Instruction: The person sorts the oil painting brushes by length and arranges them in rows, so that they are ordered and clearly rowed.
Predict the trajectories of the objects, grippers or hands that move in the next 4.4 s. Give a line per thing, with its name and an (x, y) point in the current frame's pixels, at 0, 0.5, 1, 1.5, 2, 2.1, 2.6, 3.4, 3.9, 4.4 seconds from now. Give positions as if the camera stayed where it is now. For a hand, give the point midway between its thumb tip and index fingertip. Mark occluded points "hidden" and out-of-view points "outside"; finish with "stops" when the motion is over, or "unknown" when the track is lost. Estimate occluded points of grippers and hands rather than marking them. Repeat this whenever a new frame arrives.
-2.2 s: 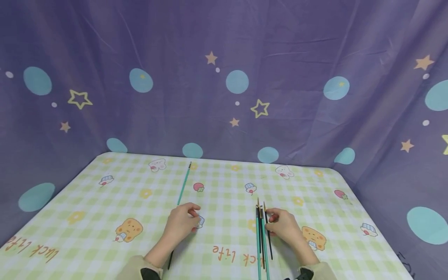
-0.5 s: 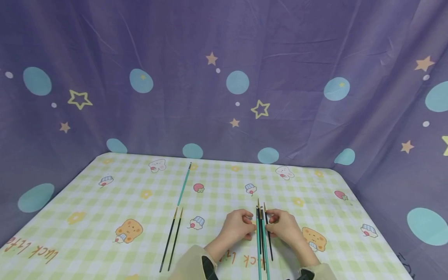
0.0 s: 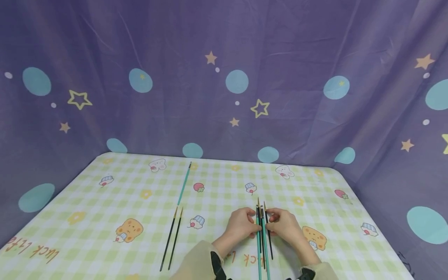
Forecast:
long teal paintbrush: (258, 243) (254, 239) (253, 237) (248, 236) (243, 229) (240, 227) (230, 219) (215, 207) (207, 199) (202, 192)
left hand: (253, 221) (250, 219) (249, 219) (249, 217) (242, 210) (240, 208) (228, 201) (212, 190) (204, 183) (200, 178)

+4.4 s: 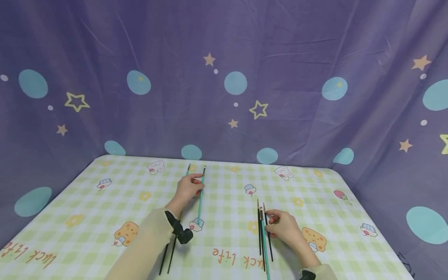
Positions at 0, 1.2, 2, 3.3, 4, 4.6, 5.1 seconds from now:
long teal paintbrush: (202, 194) (191, 185) stops
left hand: (199, 180) (188, 171) (188, 174) (190, 175) (208, 190) (231, 202) (250, 214)

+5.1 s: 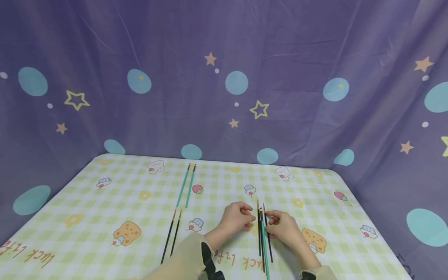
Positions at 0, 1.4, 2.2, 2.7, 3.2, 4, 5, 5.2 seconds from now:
short black paintbrush: (259, 228) (257, 225) (252, 223) (245, 224) (235, 225) (211, 231) (188, 240) (186, 241)
left hand: (250, 214) (252, 216) (250, 213) (243, 213) (232, 215) (209, 218) (185, 227) (182, 228)

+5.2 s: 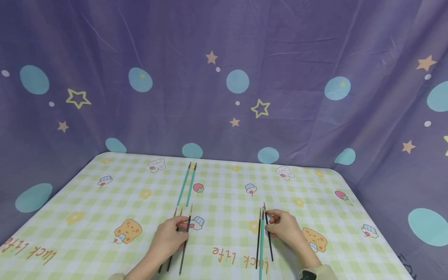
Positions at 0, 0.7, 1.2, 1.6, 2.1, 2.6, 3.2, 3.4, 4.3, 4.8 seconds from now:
left hand: (183, 226) (180, 228) (180, 229) (180, 230) (180, 229) (192, 225) (227, 228) (234, 228) (254, 231) (252, 229)

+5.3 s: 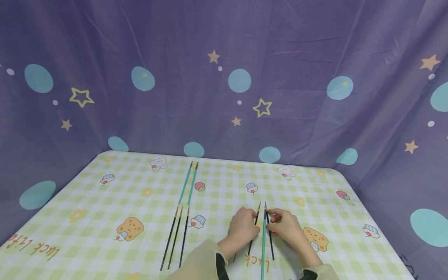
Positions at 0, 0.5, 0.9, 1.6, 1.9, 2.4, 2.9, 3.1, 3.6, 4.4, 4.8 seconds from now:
short black paintbrush: (254, 229) (252, 226) (251, 225) (244, 225) (238, 226) (225, 231) (210, 234) (205, 235) (195, 237) stops
left hand: (251, 223) (250, 220) (249, 218) (241, 217) (235, 219) (223, 223) (209, 227) (203, 227) (193, 228) stops

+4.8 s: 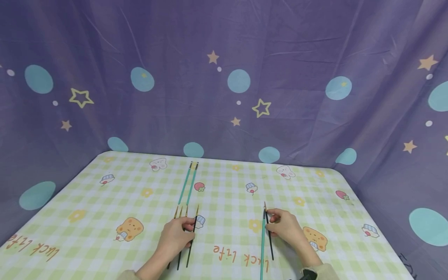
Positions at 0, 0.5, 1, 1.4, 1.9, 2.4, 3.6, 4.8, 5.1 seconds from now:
long teal paintbrush: (263, 244) (263, 244) (263, 244) (263, 244) (263, 244) (263, 243) (254, 238) (230, 209) (223, 200)
left hand: (190, 228) (204, 223) (231, 226) (248, 230) (257, 232) (259, 233) (254, 229) (228, 198) (220, 189)

